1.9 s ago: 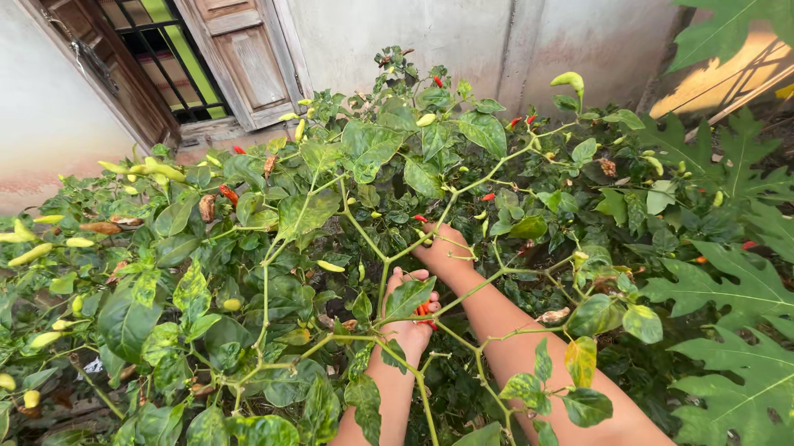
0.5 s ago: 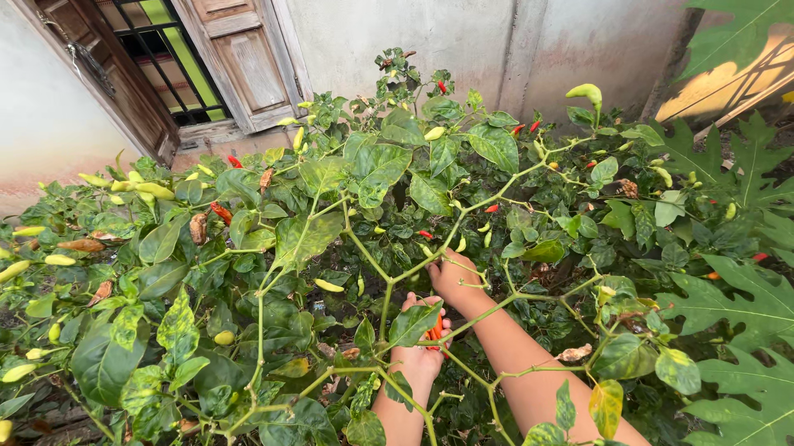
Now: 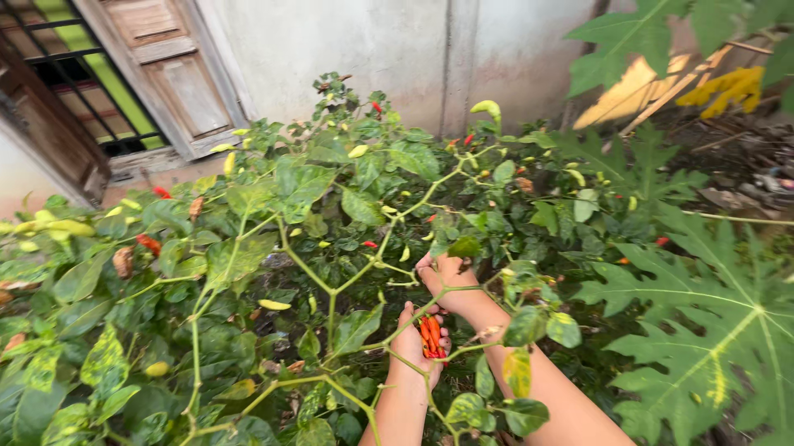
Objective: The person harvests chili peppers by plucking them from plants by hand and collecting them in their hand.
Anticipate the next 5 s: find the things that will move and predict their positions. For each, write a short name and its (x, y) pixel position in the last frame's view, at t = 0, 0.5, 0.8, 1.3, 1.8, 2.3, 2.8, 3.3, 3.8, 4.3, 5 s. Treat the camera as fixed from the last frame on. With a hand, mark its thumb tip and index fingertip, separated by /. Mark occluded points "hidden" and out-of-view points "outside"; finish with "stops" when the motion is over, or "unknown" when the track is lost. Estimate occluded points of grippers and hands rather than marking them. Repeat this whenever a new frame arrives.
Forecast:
bunch of red and orange chilies: (431, 336) (516, 342) (548, 361) (564, 350) (555, 319) (585, 276) (612, 273) (598, 281) (595, 278) (593, 283) (585, 282)
red chili pepper: (663, 240) (663, 240) (663, 240) (663, 240) hidden hidden hidden (699, 249) (703, 250) (699, 251) hidden
left hand: (407, 305)/(430, 311) (490, 307)/(518, 311) (523, 313)/(555, 305) (540, 311)/(577, 317) (521, 289)/(555, 286) (549, 255)/(584, 246) (579, 248)/(615, 243) (572, 255)/(609, 253) (569, 252)/(606, 252) (569, 254)/(608, 256) (560, 254)/(598, 256)
right hand: (424, 268)/(426, 266) (523, 307)/(526, 302) (543, 332)/(545, 323) (594, 301)/(594, 302) (669, 188)/(654, 192) (684, 229)/(658, 226) (671, 251)/(661, 245) (668, 274)/(682, 268) (669, 269)/(677, 262) (663, 260)/(674, 263) (668, 265)/(668, 255)

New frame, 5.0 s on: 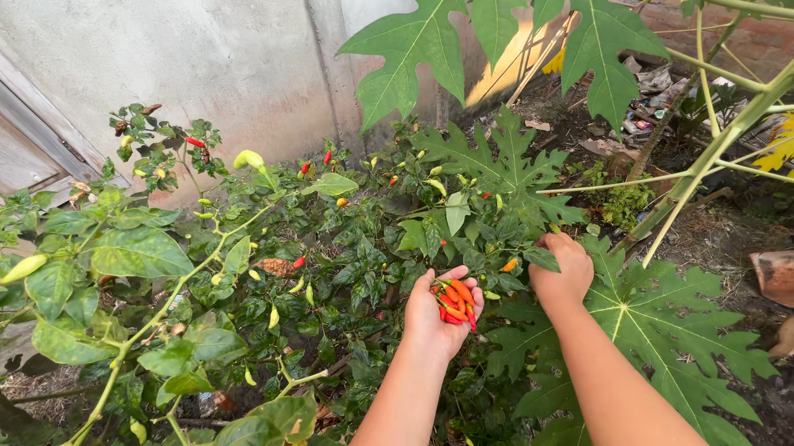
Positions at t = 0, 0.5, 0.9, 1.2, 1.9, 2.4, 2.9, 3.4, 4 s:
bunch of red and orange chilies: (455, 301) (463, 311) (458, 310) (456, 308) (453, 309) (448, 305) (439, 307) (431, 309) (428, 322)
left hand: (429, 273)/(464, 271) (438, 283)/(472, 281) (434, 281)/(467, 280) (432, 280)/(466, 278) (428, 282)/(462, 279) (422, 277)/(457, 273) (408, 279)/(428, 269) (406, 283)/(434, 276) (402, 294)/(433, 288)
right hand: (541, 259)/(539, 249) (549, 268)/(547, 252) (537, 260)/(541, 251) (535, 256)/(534, 244) (522, 253)/(529, 240) (535, 220)/(545, 182) (408, 304)/(396, 295) (492, 202)/(486, 195) (499, 206)/(493, 197)

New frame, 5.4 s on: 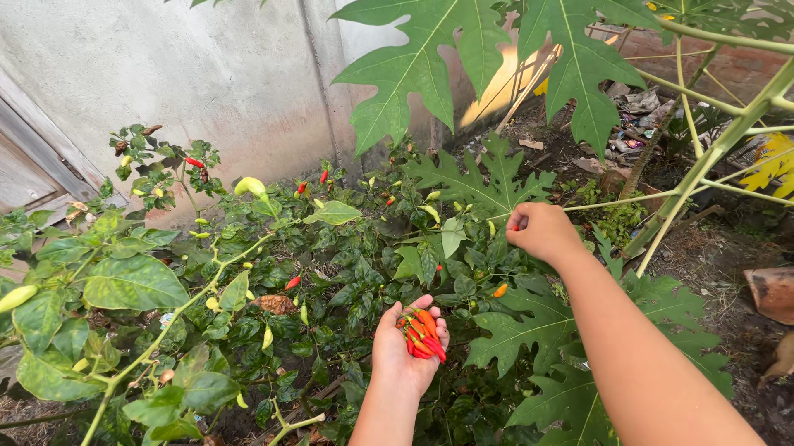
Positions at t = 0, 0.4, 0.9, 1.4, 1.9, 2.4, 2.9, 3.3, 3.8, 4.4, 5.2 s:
bunch of red and orange chilies: (422, 334) (427, 332) (425, 332) (424, 333) (410, 327) (388, 326) (355, 322) (306, 329) (303, 323) (337, 323) (355, 326)
left hand: (398, 304)/(428, 298) (401, 304)/(434, 297) (401, 304)/(431, 297) (400, 304)/(430, 299) (384, 302)/(414, 292) (359, 304)/(382, 290) (328, 301)/(353, 287) (287, 306)/(302, 295) (277, 304)/(304, 294) (311, 299)/(338, 287) (335, 300)/(355, 290)
right hand: (512, 234)/(514, 230) (515, 240)/(509, 240) (525, 241)/(514, 223) (517, 235)/(517, 227) (494, 209)/(490, 179) (376, 312)/(345, 302) (355, 194)/(337, 188) (325, 191)/(310, 186) (354, 210)/(356, 206) (364, 216)/(372, 218) (372, 218)/(379, 213)

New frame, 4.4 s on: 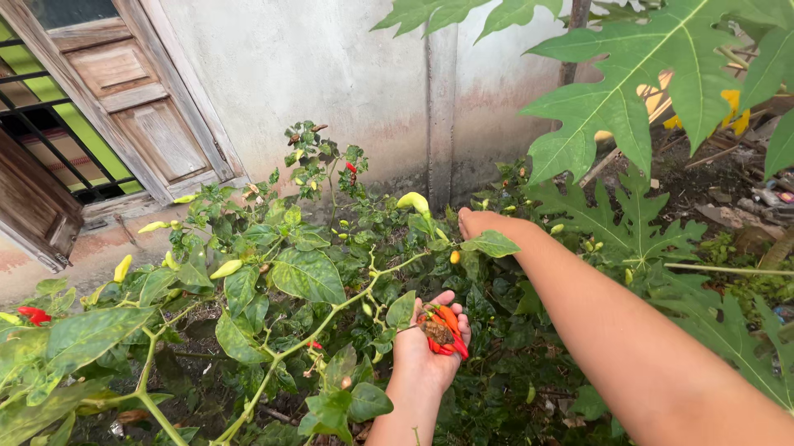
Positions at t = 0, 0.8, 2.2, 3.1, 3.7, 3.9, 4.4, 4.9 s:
bunch of red and orange chilies: (443, 330) (461, 337) (453, 318) (575, 393) outside outside outside hidden
left hand: (420, 302)/(448, 295) (443, 307)/(465, 301) (431, 294)/(462, 287) (560, 340)/(598, 357) outside outside outside unknown
right hand: (467, 231)/(472, 234) (482, 234)/(487, 230) (477, 256)/(475, 246) (607, 293)/(578, 275) outside outside unknown

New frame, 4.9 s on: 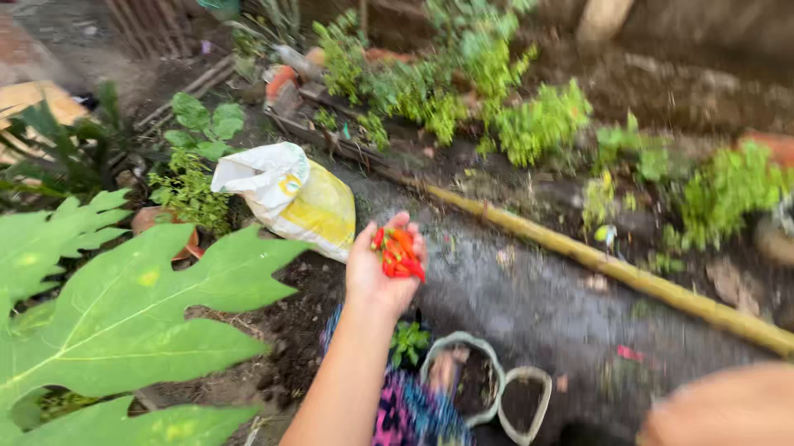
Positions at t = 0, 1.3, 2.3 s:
bunch of red and orange chilies: (397, 251) (443, 71) (327, 52)
left hand: (373, 223)/(403, 217) (427, 52)/(446, 45) (307, 46)/(317, 35)
right hand: (559, 403)/(546, 378) (559, 83)/(559, 84) (368, 29)/(364, 44)

